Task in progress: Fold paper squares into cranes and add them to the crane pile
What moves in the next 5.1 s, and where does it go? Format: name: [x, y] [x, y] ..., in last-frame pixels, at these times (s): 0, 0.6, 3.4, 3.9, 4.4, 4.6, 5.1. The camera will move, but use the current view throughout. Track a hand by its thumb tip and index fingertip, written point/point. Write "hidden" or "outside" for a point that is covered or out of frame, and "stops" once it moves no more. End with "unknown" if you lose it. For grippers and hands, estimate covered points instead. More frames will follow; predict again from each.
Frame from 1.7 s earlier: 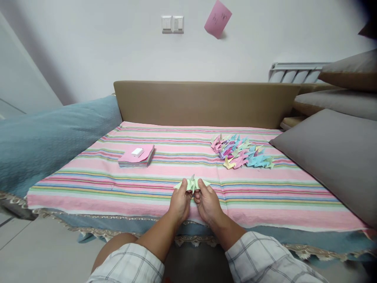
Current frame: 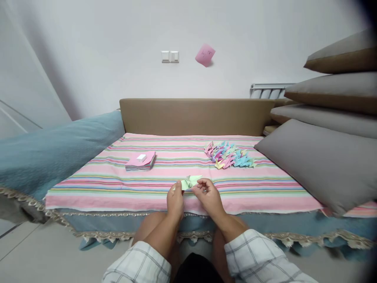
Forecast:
light green paper crane: [190, 182] [226, 156] hidden hidden hidden [233, 146] [233, 146]
left hand: [181, 179]/[186, 184] [190, 178]/[193, 183] unknown
right hand: [194, 187]/[198, 182] [231, 155]/[230, 157] unknown

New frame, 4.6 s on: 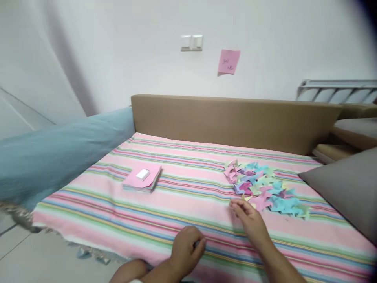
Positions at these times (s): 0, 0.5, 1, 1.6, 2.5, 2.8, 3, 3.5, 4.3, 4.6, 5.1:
light pink paper square: [142, 176] [142, 176] [142, 176] [150, 174] [155, 166] [157, 181] [158, 181] [196, 200] [212, 239] [210, 236] [206, 225]
left hand: [204, 240]/[203, 246] [147, 184]/[146, 181] [147, 187]/[148, 181] [148, 184]/[149, 178] [149, 159]/[148, 163] [146, 170]/[146, 177] [147, 170]/[147, 175] [196, 221]/[201, 216] [212, 275]/[217, 245] [191, 246]/[198, 232] [182, 227]/[189, 220]
right hand: [233, 205]/[230, 203] [219, 223]/[218, 221] [217, 225]/[215, 223] [217, 225]/[215, 223] [217, 225]/[215, 222] [217, 225]/[215, 223] [217, 225]/[214, 222] [223, 219]/[222, 214] [226, 251]/[220, 233] [226, 249]/[220, 232] [230, 235]/[223, 230]

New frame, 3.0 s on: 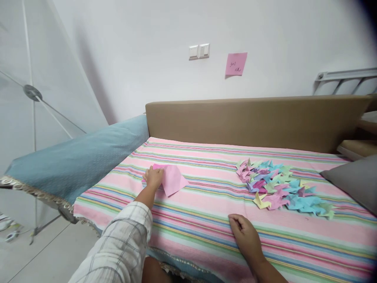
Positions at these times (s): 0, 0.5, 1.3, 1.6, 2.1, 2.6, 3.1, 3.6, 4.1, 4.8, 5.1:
light pink paper square: [173, 179] [210, 196] [227, 233] [225, 230] [221, 220] [218, 215] [218, 213] [219, 210] [220, 212] [214, 215] [213, 213]
left hand: [163, 168]/[163, 173] [211, 214]/[215, 210] [228, 264]/[232, 237] [206, 237]/[213, 225] [197, 220]/[204, 215] [200, 221]/[197, 218] [199, 213]/[195, 218] [225, 242]/[224, 222] [237, 260]/[228, 224] [235, 258]/[227, 226] [234, 258]/[227, 227]
right hand: [231, 219]/[228, 217] [237, 214]/[236, 209] [241, 244]/[234, 228] [241, 242]/[235, 227] [244, 230]/[238, 225] [242, 230]/[239, 226] [240, 219]/[245, 228] [239, 220]/[245, 228] [239, 221]/[246, 230] [223, 224]/[217, 216] [220, 219]/[215, 211]

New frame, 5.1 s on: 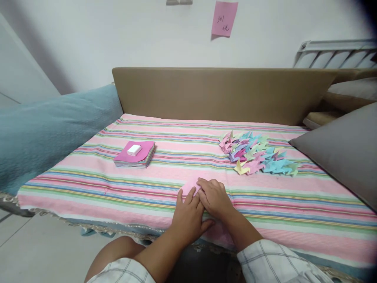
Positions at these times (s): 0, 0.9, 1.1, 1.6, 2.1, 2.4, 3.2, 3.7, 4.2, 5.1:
light pink paper square: [194, 186] [196, 183] [198, 183] [205, 183] [204, 184] [203, 183] [204, 183] [204, 183] [204, 184] [197, 187]
right hand: [201, 191]/[196, 184] [209, 188]/[201, 184] [217, 192]/[212, 186] [232, 188]/[227, 192] [226, 194]/[228, 198] [224, 198]/[213, 190] [236, 199]/[226, 198] [223, 202]/[210, 195] [222, 202]/[210, 198] [222, 202]/[210, 199]

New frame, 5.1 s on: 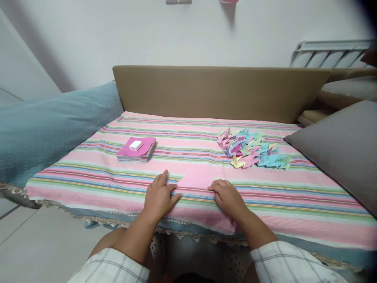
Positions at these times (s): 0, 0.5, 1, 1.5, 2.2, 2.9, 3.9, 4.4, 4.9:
light pink paper square: [195, 179] [197, 179] [201, 178] [200, 189] [201, 183] [203, 186] [200, 184] [198, 179] [199, 177]
left hand: [180, 194]/[177, 186] [174, 181]/[176, 180] [182, 185]/[184, 179] [176, 187]/[184, 188] [199, 200]/[201, 193] [182, 188]/[189, 188] [180, 190]/[186, 188] [181, 186]/[179, 185] [179, 180]/[175, 184]
right hand: [218, 193]/[207, 190] [218, 193]/[207, 190] [219, 188]/[217, 178] [222, 190]/[213, 189] [219, 185]/[214, 185] [218, 195]/[213, 189] [220, 189]/[213, 187] [219, 188]/[214, 187] [218, 182]/[218, 187]

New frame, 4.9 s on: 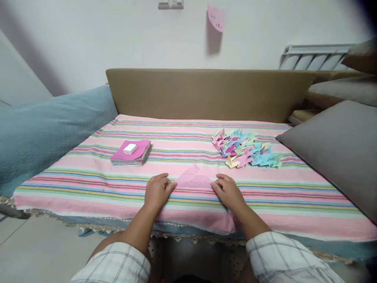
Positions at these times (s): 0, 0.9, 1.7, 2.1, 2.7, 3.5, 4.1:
left hand: [175, 183]/[171, 187] [208, 208]/[203, 182] unknown
right hand: [213, 183]/[214, 188] [212, 183]/[216, 188] [206, 176]/[208, 182] [200, 176]/[197, 169] [199, 176]/[194, 175] [198, 176]/[193, 175] [205, 179]/[201, 176]

